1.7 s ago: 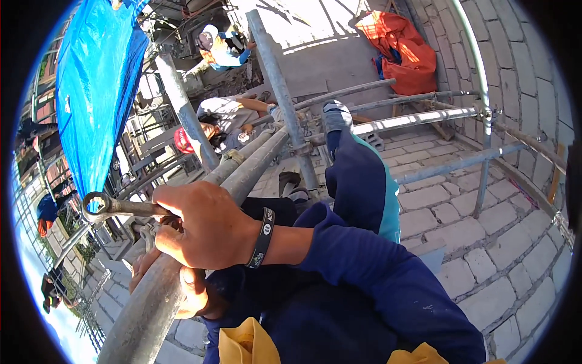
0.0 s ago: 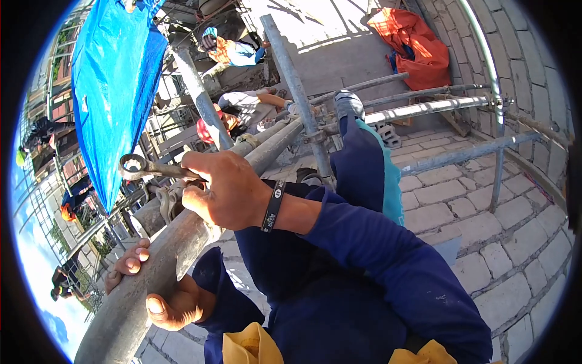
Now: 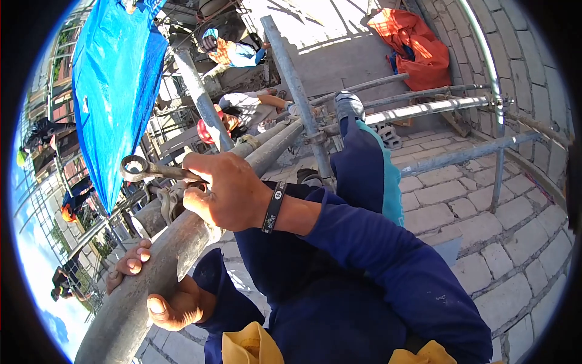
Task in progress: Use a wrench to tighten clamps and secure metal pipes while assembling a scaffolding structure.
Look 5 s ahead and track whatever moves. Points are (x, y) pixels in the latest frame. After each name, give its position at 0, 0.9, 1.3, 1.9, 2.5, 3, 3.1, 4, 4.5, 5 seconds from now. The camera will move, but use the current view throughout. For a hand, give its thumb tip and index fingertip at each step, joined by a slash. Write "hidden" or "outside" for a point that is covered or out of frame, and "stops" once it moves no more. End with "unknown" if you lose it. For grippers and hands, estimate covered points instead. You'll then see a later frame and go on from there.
metal scaffold wrench: (166, 171) (172, 177) (181, 191) (195, 209) (214, 209) (211, 196) (207, 196) (183, 134) (175, 139) (183, 137)
long grey steel pipe: (198, 227) (194, 234) (193, 241) (200, 252) (197, 261) (196, 258) (189, 263) (161, 239) (172, 229) (159, 242)
left hand: (157, 310)/(118, 272) (157, 307)/(115, 271) (168, 310)/(124, 280) (180, 317)/(136, 289) (178, 307)/(137, 286) (180, 309)/(128, 287) (176, 309)/(124, 288) (138, 268)/(92, 241) (139, 273)/(89, 242) (148, 268)/(92, 241)
right hand: (191, 192)/(201, 181) (197, 195)/(201, 183) (203, 202)/(208, 190) (215, 217)/(210, 199) (220, 215)/(213, 202) (218, 210)/(207, 195) (212, 205)/(202, 189) (180, 155)/(198, 159) (197, 170)/(204, 163) (193, 166)/(204, 156)

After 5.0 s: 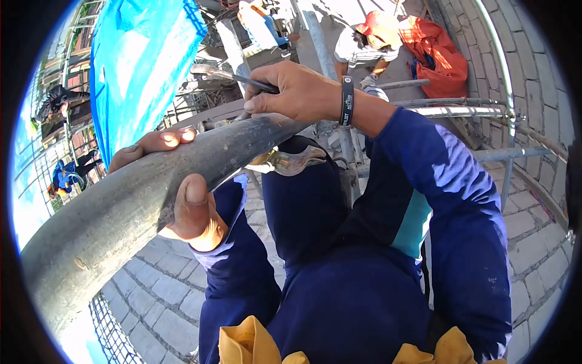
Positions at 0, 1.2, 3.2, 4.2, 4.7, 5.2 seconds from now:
metal scaffold wrench: (244, 80) (283, 73) (243, 54) (259, 50) (269, 66) (287, 50)
long grey steel pipe: (227, 150) (238, 89) hidden (218, 132) (242, 135) (227, 132)
hinged metal scaffold clamp: (282, 162) (272, 134) (277, 137) (270, 138) (274, 143) (272, 146)
left hand: (203, 180)/(126, 143) (287, 137)/(297, 124) unknown
right hand: (249, 108)/(258, 104) (270, 90)/(264, 84) (241, 78)/(250, 87) (252, 58)/(260, 75) (263, 68)/(274, 78) (279, 59)/(284, 67)

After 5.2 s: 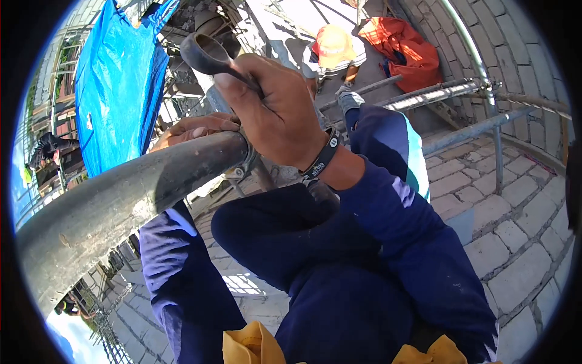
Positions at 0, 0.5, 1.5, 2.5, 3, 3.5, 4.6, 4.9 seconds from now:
metal scaffold wrench: (231, 71) hidden hidden outside outside (67, 201) (189, 229) (81, 261)
long grey steel pipe: (202, 158) (209, 154) (212, 166) (213, 141) (223, 149) (197, 207) (203, 232) (194, 231)
hinged metal scaffold clamp: (244, 164) (244, 158) (224, 174) (224, 177) (228, 174) (228, 175) (236, 180) (236, 180)
left hand: (181, 149)/(208, 142) (196, 71)/(218, 66) (175, 132)/(192, 121) (224, 115)/(229, 94) (234, 115)/(241, 93) (225, 113)/(234, 97) (215, 91)/(210, 76) (209, 82)/(210, 71)
right hand: (224, 81)/(233, 87) (237, 107)/(202, 87) (253, 154)/(208, 125) (202, 112)/(161, 120) (209, 124)/(179, 129) (133, 189)/(128, 153) (98, 237)/(76, 177) (111, 236)/(87, 185)

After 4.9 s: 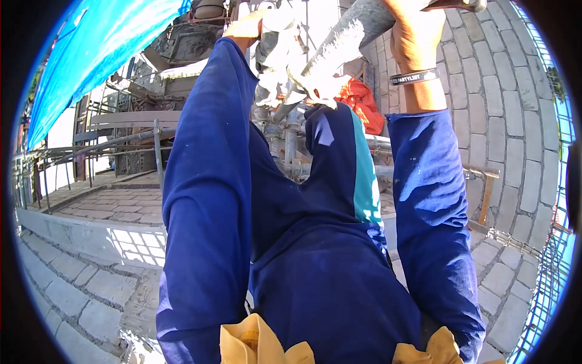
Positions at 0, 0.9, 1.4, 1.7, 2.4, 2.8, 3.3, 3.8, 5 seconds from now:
metal scaffold wrench: (441, 4) (420, 12) outside outside (332, 119) (316, 132) (326, 122) hidden hidden
long grey steel pipe: (335, 50) (378, 31) outside outside (316, 57) (329, 53) (328, 55) (331, 56) (346, 42)
left hand: (272, 23)/(276, 18) (309, 28)/(304, 26) (264, 59)/(264, 32) (293, 64)/(271, 30) (328, 73)/(309, 40) (340, 69)/(319, 44) (339, 71)/(321, 45) (340, 76)/(324, 46) (330, 76)/(325, 53)
right hand: outside (368, 10)/outside (346, 3)/outside (372, 2)/outside (331, 130)/(330, 131) (314, 142)/(313, 143) (323, 130)/(319, 132) (335, 125)/(335, 126) outside

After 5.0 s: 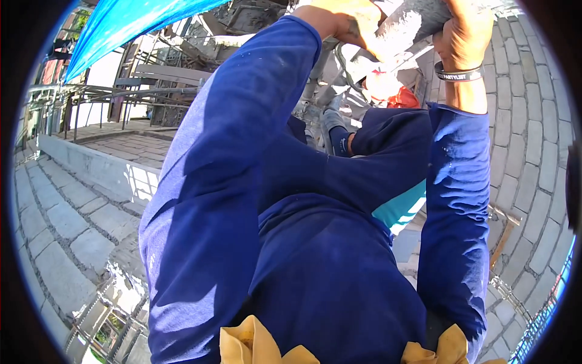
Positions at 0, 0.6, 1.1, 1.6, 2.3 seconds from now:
long grey steel pipe: (400, 32) (424, 29) (413, 25) (416, 30) (415, 30)
left hand: (380, 63)/(379, 41) (366, 37)/(361, 28) (336, 39)/(334, 30) (369, 46)/(356, 21) (384, 51)/(363, 28)
right hand: outside (449, 19)/(447, 7) (390, 58)/(392, 48) (377, 74)/(385, 54) (377, 61)/(377, 46)

